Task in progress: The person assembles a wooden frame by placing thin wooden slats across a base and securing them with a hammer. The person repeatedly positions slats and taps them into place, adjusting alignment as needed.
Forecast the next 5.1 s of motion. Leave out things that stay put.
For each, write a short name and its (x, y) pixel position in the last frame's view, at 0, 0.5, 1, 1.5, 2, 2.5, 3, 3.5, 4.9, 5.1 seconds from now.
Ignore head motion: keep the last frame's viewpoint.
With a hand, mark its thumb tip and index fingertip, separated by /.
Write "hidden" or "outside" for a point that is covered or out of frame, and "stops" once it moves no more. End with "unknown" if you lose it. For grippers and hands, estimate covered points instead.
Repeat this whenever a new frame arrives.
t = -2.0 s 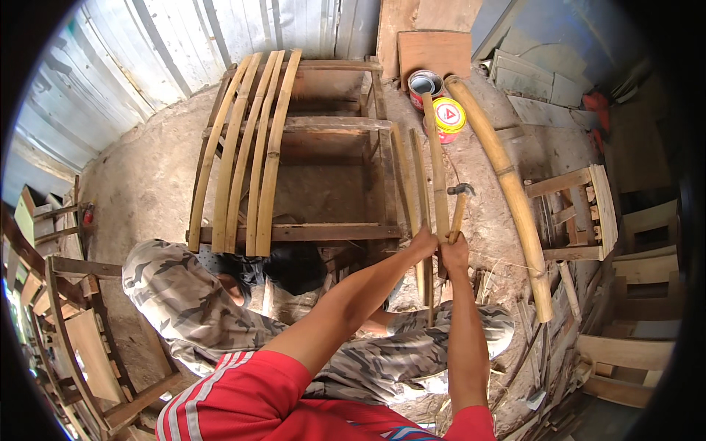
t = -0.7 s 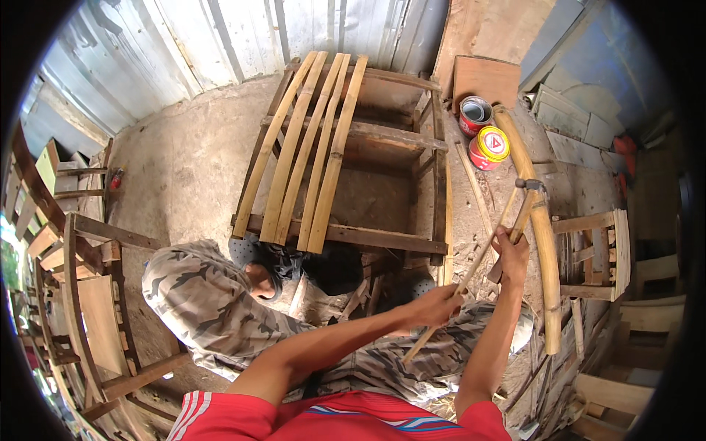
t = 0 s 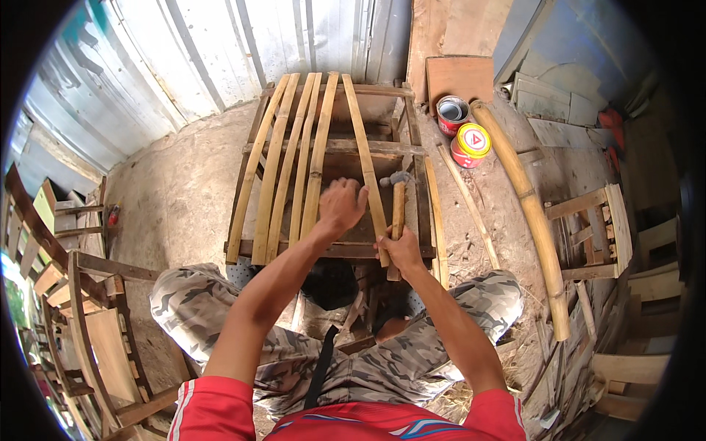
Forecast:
claw hammer with wooden handle: (398, 212) (370, 219) (359, 224) (460, 203) (456, 258) (454, 265) stops
medium-width bamboo slat: (368, 171) (352, 176) (344, 175) (338, 176) (327, 177) (332, 175) (342, 174) (340, 171) (337, 178) (342, 173)
broad bamboo slat: (437, 218) (437, 218) (437, 218) (437, 218) (437, 218) (437, 218) (450, 187) (381, 163) (360, 179) (364, 175)
thin crooked bamboo slat: (444, 215) (444, 215) (444, 215) (444, 215) (444, 215) (438, 225) (442, 183) (380, 156) (356, 169) (358, 165)
left hand: (368, 191)/(356, 185) (343, 176)/(315, 154) (351, 190)/(333, 156) (344, 186)/(328, 158) (332, 188)/(319, 161) (338, 188)/(322, 160) (348, 184)/(331, 157) stops
right hand: (378, 238)/(386, 234) (360, 251)/(368, 247) (356, 253)/(363, 248) (448, 216)/(452, 225) (449, 277)/(454, 267) (431, 279)/(441, 275) (459, 234)/(466, 231) (408, 198)/(414, 197) (361, 207)/(365, 205) (365, 203)/(371, 201)

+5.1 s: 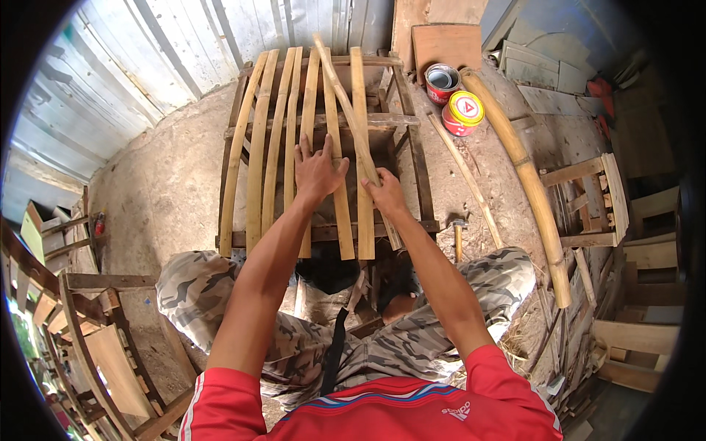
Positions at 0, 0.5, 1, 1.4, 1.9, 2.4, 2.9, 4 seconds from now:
broad bamboo slat: (363, 149) (357, 149) (356, 150) (356, 150) (351, 151) stops
thin crooked bamboo slat: (360, 139) (359, 142) (361, 142) (361, 142) (359, 143) (387, 135) (387, 143) (372, 153)
left hand: (345, 160)/(325, 134) (341, 164)/(320, 135) (337, 163)/(322, 139) (337, 162)/(320, 138) (337, 160)/(320, 137) (350, 160)/(323, 135) (348, 162)/(321, 136) (362, 171)/(334, 141)
right hand: (362, 179)/(367, 175) (358, 180)/(366, 177) (360, 181)/(366, 178) (359, 181)/(365, 178) (355, 182)/(362, 180) (390, 176)/(400, 167) (393, 189)/(402, 173) (379, 193)/(380, 176)

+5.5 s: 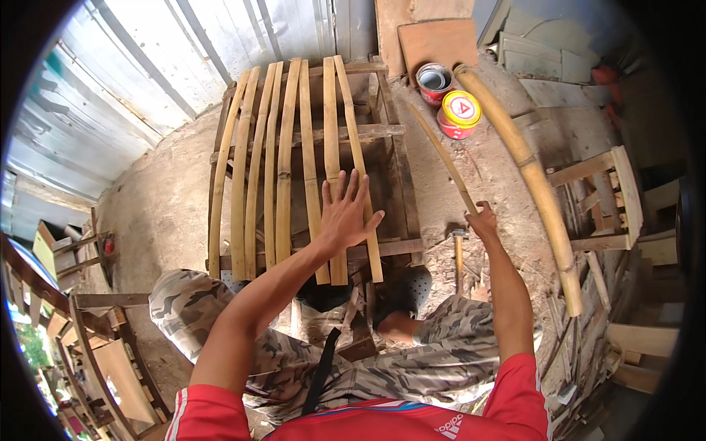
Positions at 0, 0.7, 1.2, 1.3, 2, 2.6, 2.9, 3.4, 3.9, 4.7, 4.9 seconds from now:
widest bamboo slat: (458, 180) (391, 163) (384, 166) (383, 166) (383, 168) (379, 167) stops
left hand: (379, 213)/(363, 175) (377, 207)/(358, 173) (368, 208)/(356, 173) (366, 208)/(354, 173) (366, 202)/(354, 172) (365, 203)/(363, 173) (366, 205)/(364, 174) (369, 207)/(353, 172) (365, 197)/(349, 168) (322, 183)/(302, 167) (324, 183)/(309, 164)
right hand: (466, 214)/(477, 202) (390, 195)/(402, 184) (381, 195)/(394, 182) (381, 195)/(393, 183) (381, 200)/(393, 187) stops

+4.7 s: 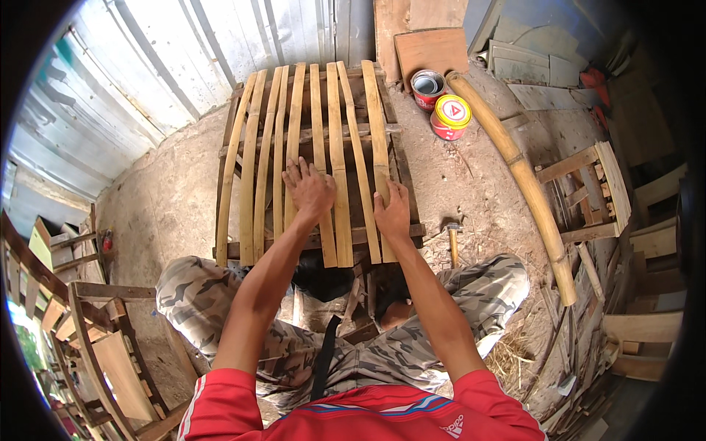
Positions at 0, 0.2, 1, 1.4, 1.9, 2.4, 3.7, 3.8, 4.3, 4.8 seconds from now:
left hand: (326, 177)/(307, 162) (328, 177)/(314, 159) (326, 175)/(312, 157) (328, 180)/(314, 158) (328, 180)/(317, 157) (329, 180)/(316, 158) (330, 169)/(315, 148) (332, 169)/(316, 147) (346, 178)/(329, 148) (343, 188)/(331, 150)
right hand: (377, 194)/(389, 179) (377, 194)/(388, 179) (345, 224)/(349, 206) (347, 221)/(351, 198) (348, 220)/(351, 197) (347, 219)/(351, 196) (345, 221)/(353, 199) (352, 210)/(362, 189) (369, 214)/(377, 193) (369, 219)/(372, 196)

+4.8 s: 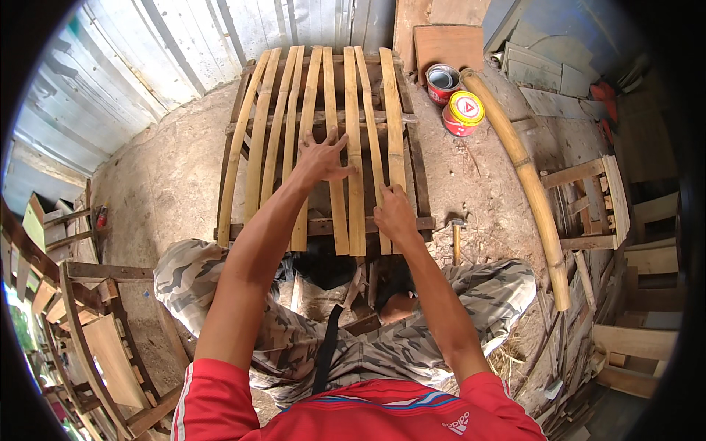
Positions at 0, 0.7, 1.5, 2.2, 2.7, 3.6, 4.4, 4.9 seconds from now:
left hand: (354, 174)/(344, 135) (354, 174)/(344, 135) (354, 174)/(346, 136) (359, 174)/(344, 135) (358, 174)/(344, 135) (357, 176)/(339, 140) (334, 200)/(342, 142) (333, 198)/(340, 135)
right hand: (378, 208)/(383, 185) (379, 209)/(382, 186) (379, 225)/(388, 189) (379, 230)/(389, 196) (348, 258)/(344, 230) (330, 255)/(333, 230) (355, 259)/(359, 225) (379, 230)/(390, 209)

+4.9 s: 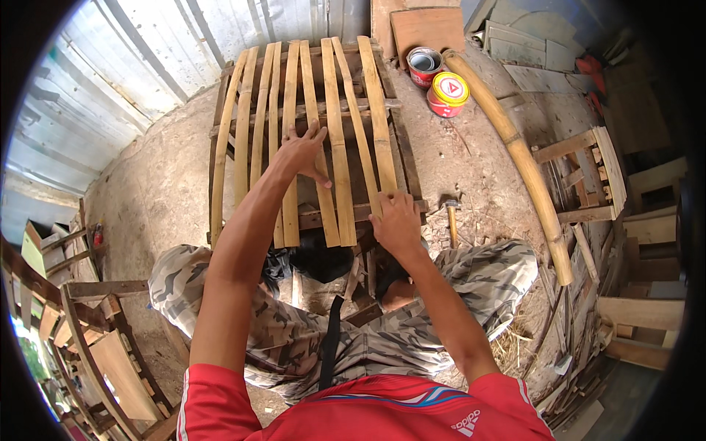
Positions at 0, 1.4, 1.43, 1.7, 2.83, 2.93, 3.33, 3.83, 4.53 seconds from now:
left hand: (323, 190)/(324, 127) (321, 195)/(324, 131) (321, 195)/(324, 131) (322, 191)/(326, 127) (343, 189)/(331, 132) (347, 186)/(332, 132) (353, 183)/(336, 131) (347, 166)/(326, 136) (341, 195)/(316, 172)
right hand: (372, 218)/(380, 196) (391, 227)/(398, 226) (390, 226)/(399, 225) (376, 201)/(386, 188) (372, 189)/(377, 169) (372, 188)/(378, 168) (370, 169)/(372, 149) (402, 172)/(407, 152) (387, 160)/(401, 151)

